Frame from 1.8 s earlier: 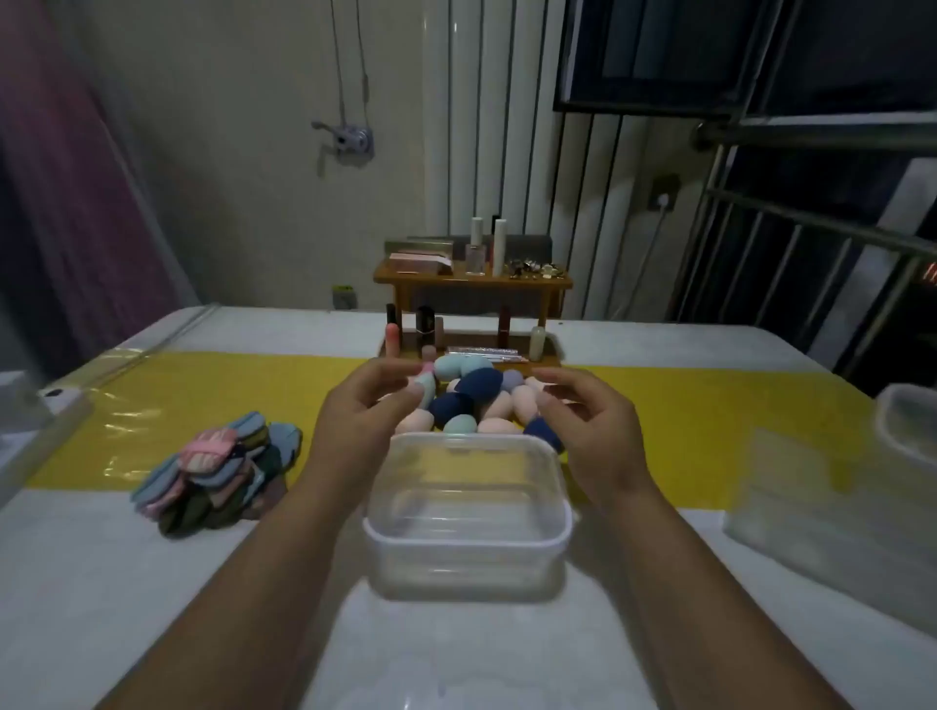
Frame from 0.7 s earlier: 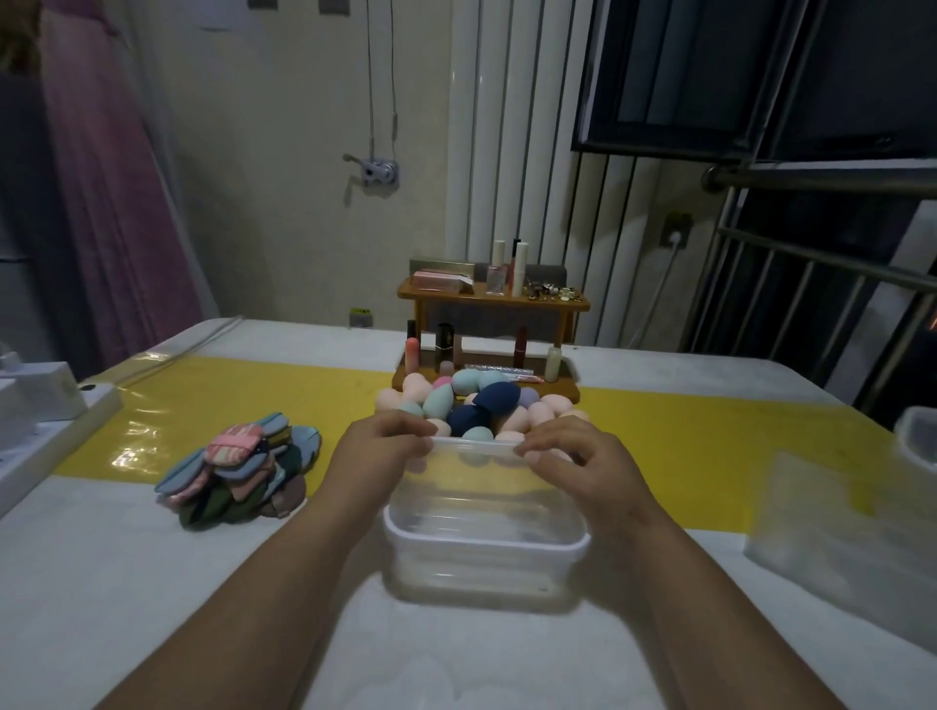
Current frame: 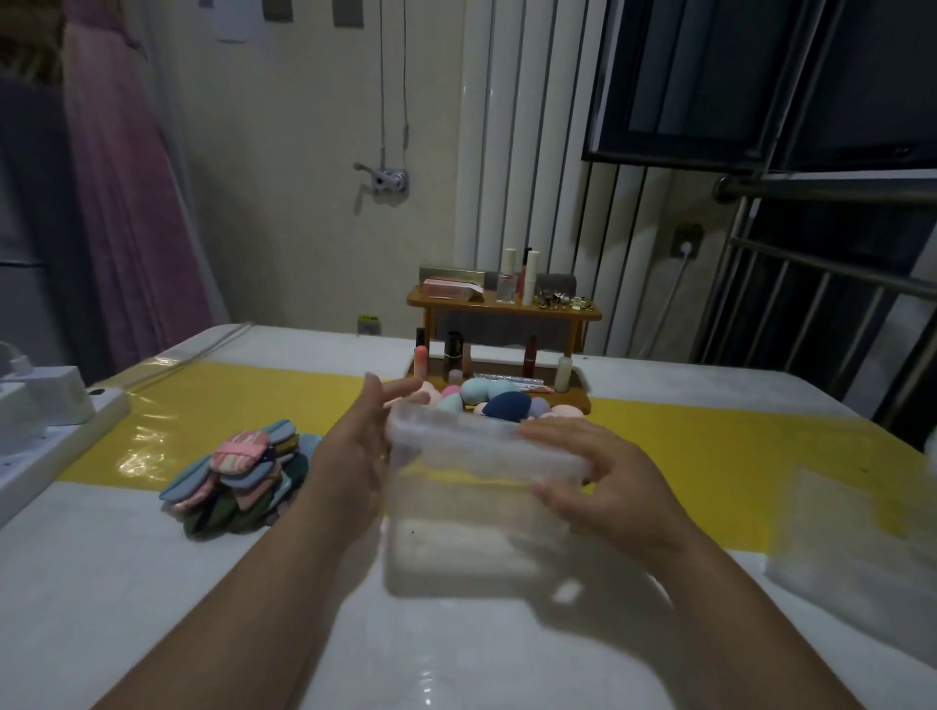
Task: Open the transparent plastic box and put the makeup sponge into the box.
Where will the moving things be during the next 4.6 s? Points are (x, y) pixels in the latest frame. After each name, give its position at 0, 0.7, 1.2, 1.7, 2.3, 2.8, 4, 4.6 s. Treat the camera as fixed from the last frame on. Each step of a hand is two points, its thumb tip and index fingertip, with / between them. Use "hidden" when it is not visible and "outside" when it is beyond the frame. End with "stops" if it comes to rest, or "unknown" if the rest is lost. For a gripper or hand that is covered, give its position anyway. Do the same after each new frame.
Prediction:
transparent plastic box with hinged lid: (483, 480) (490, 432) (480, 434) (479, 432) (481, 433) (485, 432) (489, 431) (491, 445)
left hand: (390, 367)/(427, 386) (460, 434)/(439, 365) (446, 423)/(439, 378) (445, 411)/(432, 381) (448, 405)/(440, 379) (442, 402)/(435, 381) (484, 470)/(475, 376) (492, 483)/(481, 395)
right hand: (529, 488)/(514, 431) (560, 423)/(561, 383) (556, 419)/(552, 389) (539, 422)/(545, 386) (549, 416)/(556, 385) (530, 431)/(544, 385) (495, 421)/(511, 366) (524, 392)/(526, 397)

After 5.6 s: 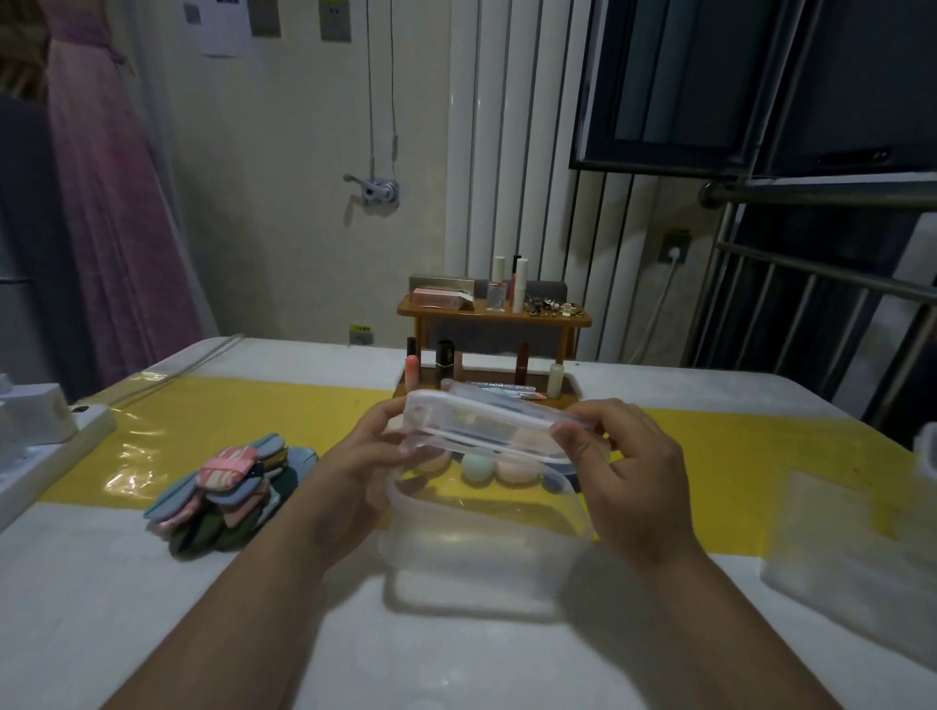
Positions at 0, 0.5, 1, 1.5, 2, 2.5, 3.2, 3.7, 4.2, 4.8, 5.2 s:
transparent plastic box with hinged lid: (486, 495) (483, 504) (479, 512) (480, 523) stops
blue makeup sponge: (556, 476) (556, 476) (556, 476) (556, 476) (578, 474) (585, 455) (459, 439) (425, 496) (416, 503) stops
left hand: (432, 457)/(434, 407) (411, 451)/(386, 451) (421, 464)/(414, 424) (410, 472)/(416, 410) (412, 472)/(415, 412) (412, 473)/(418, 413) (409, 468)/(418, 415) (400, 467)/(418, 415) stops
right hand: (558, 418)/(560, 422) (580, 418)/(581, 436) (537, 465)/(541, 418) (604, 452)/(591, 421) (560, 483)/(563, 463) (575, 455)/(571, 427) (468, 452)/(477, 419) (430, 493)/(446, 476) (440, 511)/(425, 502) (478, 444)/(462, 440) (591, 428)/(574, 408)

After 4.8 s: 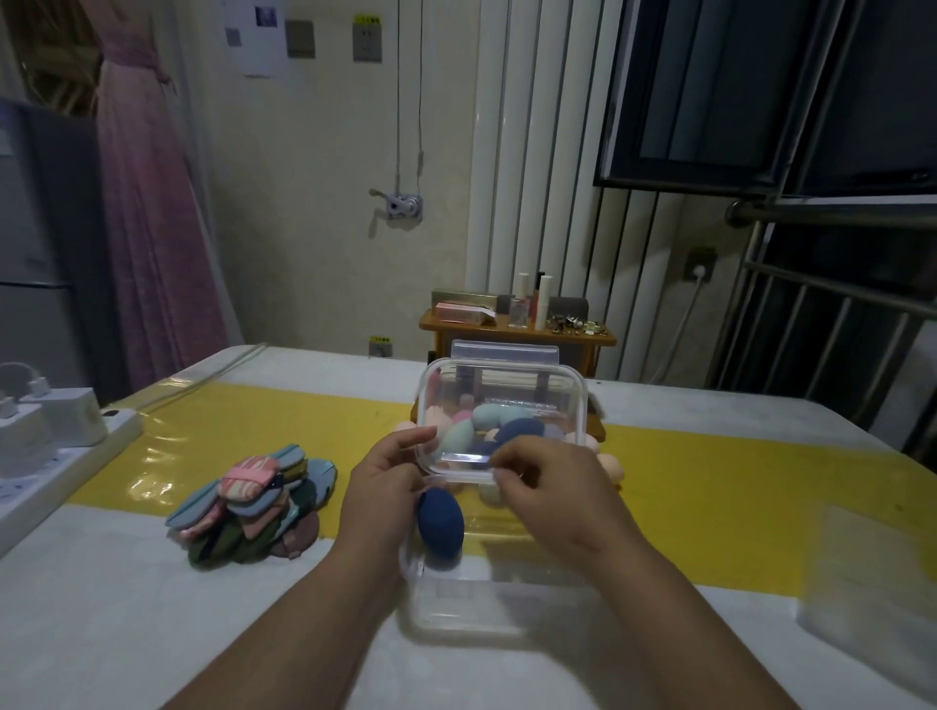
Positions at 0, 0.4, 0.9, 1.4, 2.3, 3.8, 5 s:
peach makeup sponge: (608, 468) (598, 470) (607, 490) (616, 424) (488, 516) (471, 521) (471, 521)
pale pink makeup sponge: (539, 491) (539, 491) (539, 491) (539, 491) (539, 491) (539, 491) (550, 456)
left hand: (424, 488)/(440, 432) (419, 485)/(435, 433) (420, 487)/(434, 432) (421, 486)/(435, 434) (415, 487)/(435, 433) (407, 485)/(421, 430) (407, 485)/(422, 430)
right hand: (499, 464)/(483, 459) (615, 451)/(598, 430) (618, 490)/(620, 464) (608, 440)/(614, 397) (481, 513)/(481, 497) (602, 454)/(590, 451) (551, 459)/(560, 434)

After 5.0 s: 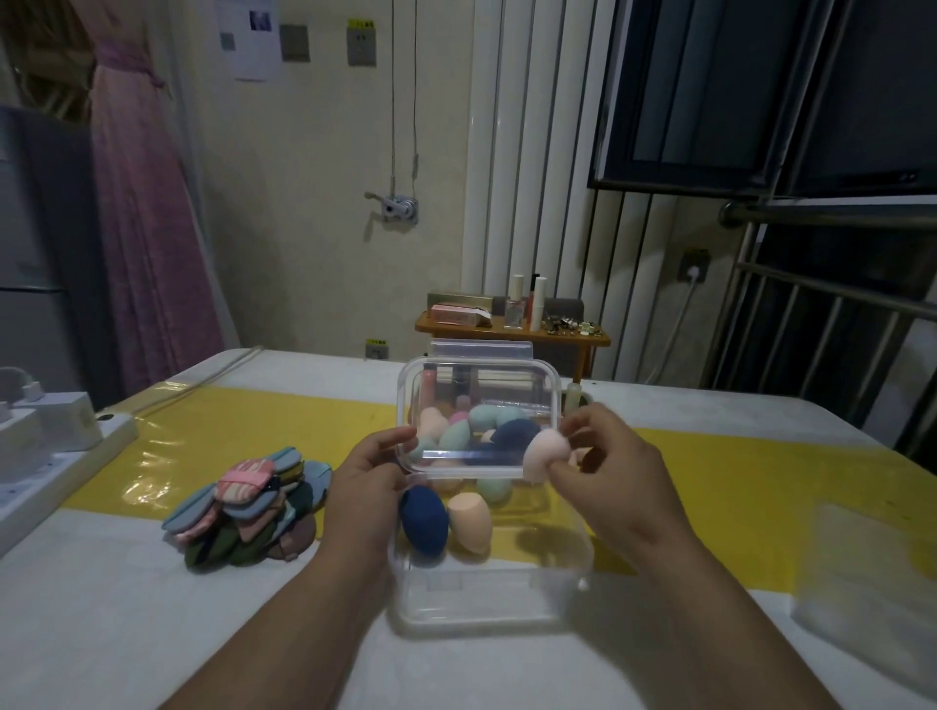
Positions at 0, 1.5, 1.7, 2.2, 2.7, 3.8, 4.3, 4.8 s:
pale pink makeup sponge: (546, 455) (504, 518) stops
pale pink makeup sponge: (563, 460) (563, 460) (563, 460) (563, 460) (581, 461) (534, 510) (530, 512) (525, 507)
right hand: (547, 459)/(556, 434) (566, 454)/(551, 445) (586, 468)/(568, 445) (538, 492)/(542, 473) (576, 464)/(596, 473) (532, 489)/(533, 479) (536, 484)/(536, 467) (522, 499)/(526, 488)

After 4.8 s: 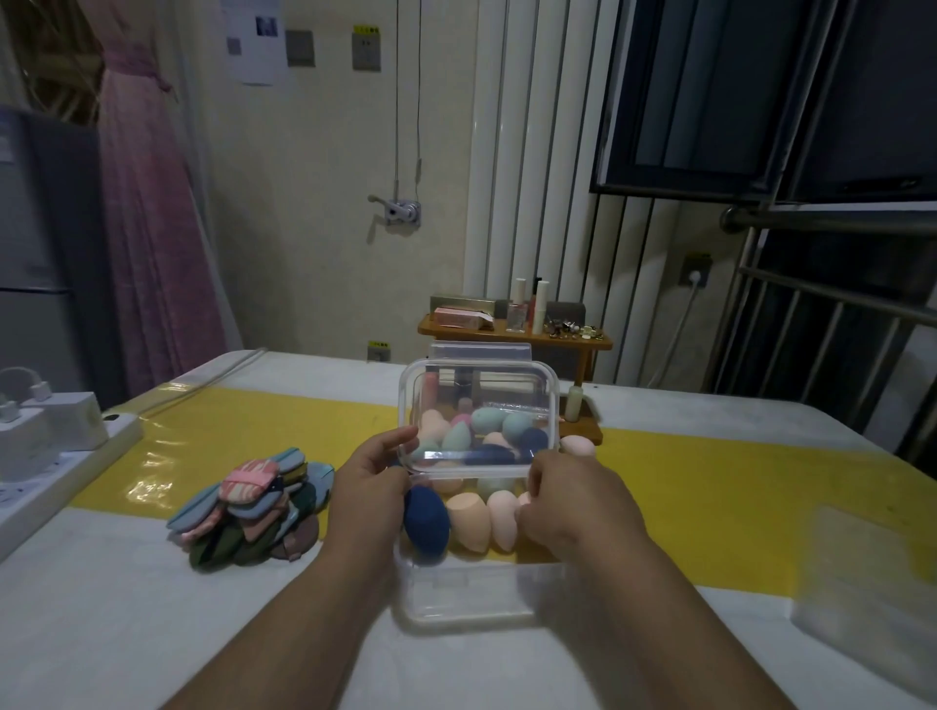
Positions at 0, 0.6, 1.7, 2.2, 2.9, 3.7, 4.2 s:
transparent plastic box with hinged lid: (489, 537) (491, 537) (471, 530) (501, 540) stops
light pink makeup sponge: hidden hidden (570, 469) (535, 457) (439, 549) (429, 554) (430, 554)
left hand: (414, 478)/(419, 427) (412, 478)/(420, 428) (389, 476)/(398, 425) (412, 486)/(426, 434) stops
right hand: (523, 502)/(528, 490) (564, 476)/(564, 473) (570, 469)/(572, 458) (538, 457)/(539, 423) (442, 540)/(447, 525) (424, 553)/(435, 536) (433, 553)/(432, 530)

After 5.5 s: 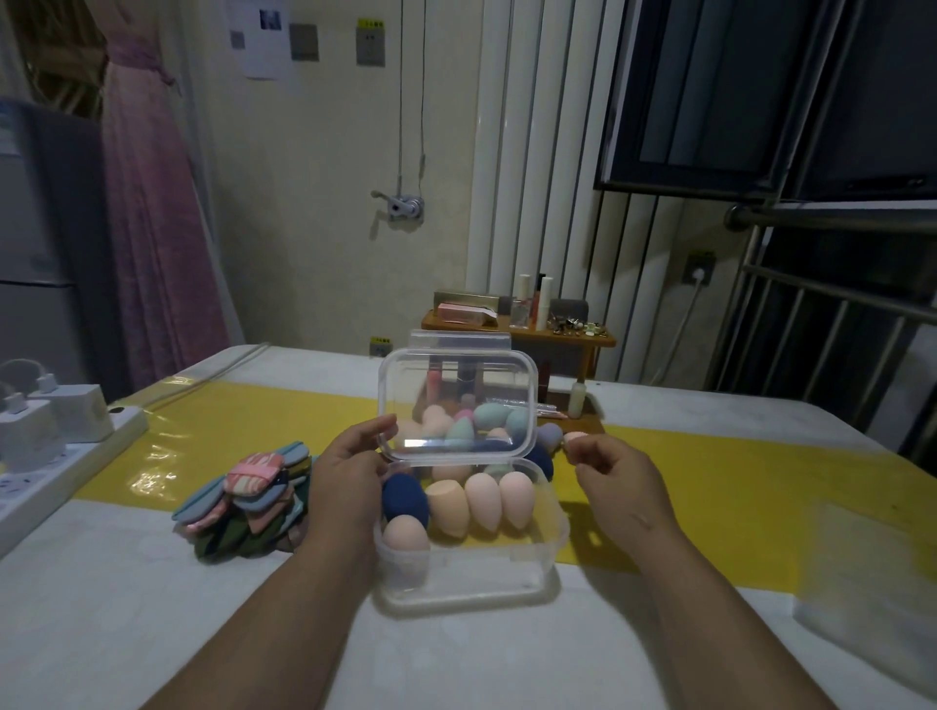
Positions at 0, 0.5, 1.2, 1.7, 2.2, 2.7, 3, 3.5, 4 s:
navy makeup sponge: (536, 464) (539, 470) (572, 429) (466, 514) (457, 535) (460, 539) (461, 539) (453, 538) (453, 538)
right hand: (581, 463)/(563, 445) (528, 489)/(542, 428) (565, 429)/(580, 410) (471, 502)/(466, 467) (454, 530)/(464, 500) (463, 522)/(464, 504) (465, 517)/(464, 501) (554, 449)/(552, 461) (574, 479)/(572, 441)

